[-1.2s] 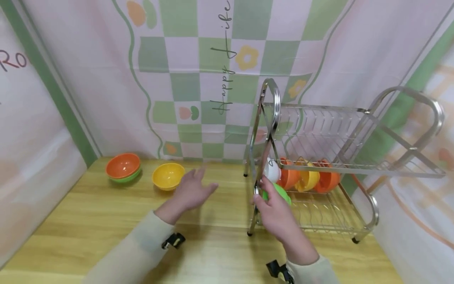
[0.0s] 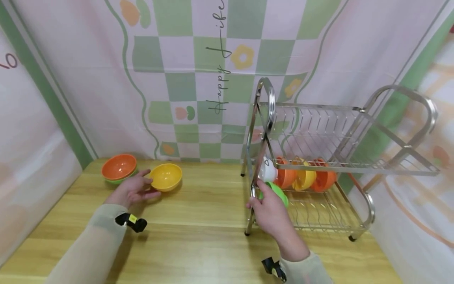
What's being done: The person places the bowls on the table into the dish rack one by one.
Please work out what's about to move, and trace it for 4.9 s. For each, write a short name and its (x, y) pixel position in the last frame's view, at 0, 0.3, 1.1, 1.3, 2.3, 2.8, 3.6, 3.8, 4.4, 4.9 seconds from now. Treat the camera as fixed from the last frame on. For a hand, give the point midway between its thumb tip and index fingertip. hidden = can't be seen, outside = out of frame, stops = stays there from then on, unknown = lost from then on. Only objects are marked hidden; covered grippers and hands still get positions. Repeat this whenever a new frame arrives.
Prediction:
yellow plastic bowl: (165, 177) (165, 177) (173, 179) (179, 183) (196, 195) (210, 206) (216, 210) (218, 211) (230, 212) (276, 200)
left hand: (159, 176) (160, 177) (167, 177) (173, 179) (191, 190) (205, 198) (210, 201) (213, 202) (222, 201) (228, 191)
right hand: (263, 186) (262, 186) (263, 186) (263, 186) (263, 187) (242, 197) (243, 197) (245, 198) (257, 198) (305, 189)

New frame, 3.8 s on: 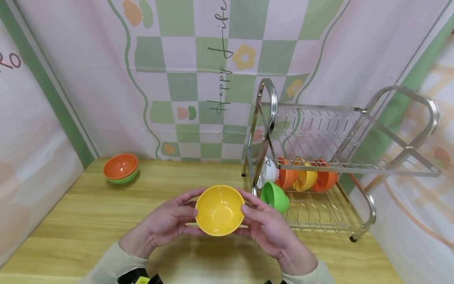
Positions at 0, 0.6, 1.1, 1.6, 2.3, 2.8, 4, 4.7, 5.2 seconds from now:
yellow plastic bowl: (220, 211) (232, 212) (277, 200) (314, 191) (303, 201) (298, 203) stops
left hand: (214, 202) (223, 201) (230, 191) (248, 186) (261, 186) (264, 188) (264, 188) (256, 179) (191, 158)
right hand: (246, 198) (258, 198) (306, 190) (340, 181) (316, 191) (307, 193) (305, 191) (305, 176) (269, 180)

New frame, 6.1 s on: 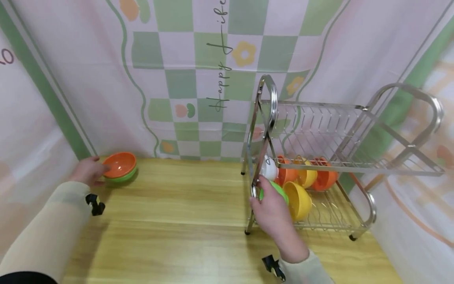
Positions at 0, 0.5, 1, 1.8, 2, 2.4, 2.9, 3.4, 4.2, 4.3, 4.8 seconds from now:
orange plastic bowl: (119, 165) (119, 165) (119, 167) (119, 166) (121, 163) (133, 161) (157, 171) (182, 190) (203, 205) (206, 208) (214, 211)
left hand: (112, 164) (113, 173) (111, 171) (113, 165) (115, 163) (129, 162) (154, 166) (179, 182) (199, 195) (201, 197) (211, 200)
right hand: (263, 185) (263, 185) (263, 185) (263, 185) (263, 185) (263, 185) (263, 185) (263, 185) (240, 198) stops

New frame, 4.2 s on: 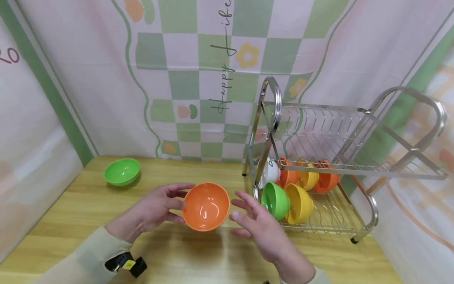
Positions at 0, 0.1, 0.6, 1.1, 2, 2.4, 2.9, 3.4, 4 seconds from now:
orange plastic bowl: (206, 207) (209, 209) (217, 213) (280, 205) (329, 204) (321, 205) stops
left hand: (201, 196) (204, 198) (213, 202) (241, 191) (265, 190) stops
right hand: (242, 200) (241, 201) (244, 202) (310, 195) (342, 195) (331, 195) (330, 195) (334, 190) (332, 185)

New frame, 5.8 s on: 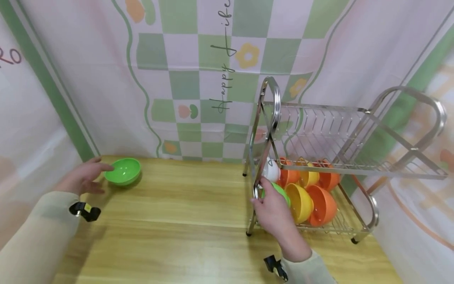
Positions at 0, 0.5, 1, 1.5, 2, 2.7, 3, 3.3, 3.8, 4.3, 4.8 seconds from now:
green plastic bowl: (123, 172) (123, 172) (130, 174) (137, 178) (148, 181) (171, 189) (185, 195) (195, 201) (206, 208) (215, 209) (238, 207)
left hand: (114, 163) (114, 172) (125, 175) (133, 179) (144, 180) (166, 187) (179, 192) (189, 197) (200, 202) (210, 203) (221, 194)
right hand: (265, 186) (265, 186) (265, 187) (264, 186) (264, 187) (264, 187) (265, 187) (259, 196) (239, 198) (240, 197) (265, 195)

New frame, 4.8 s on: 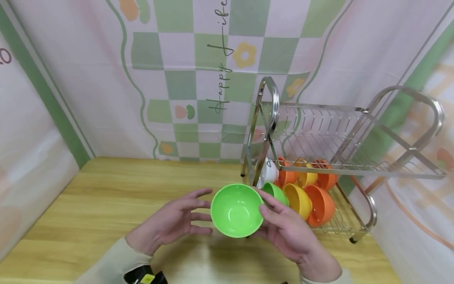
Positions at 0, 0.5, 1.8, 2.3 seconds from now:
green plastic bowl: (237, 211) (306, 200) (342, 203) (339, 204)
left hand: (220, 196) (248, 194) (264, 191) (263, 191)
right hand: (264, 197) (337, 193) (352, 194) (352, 194)

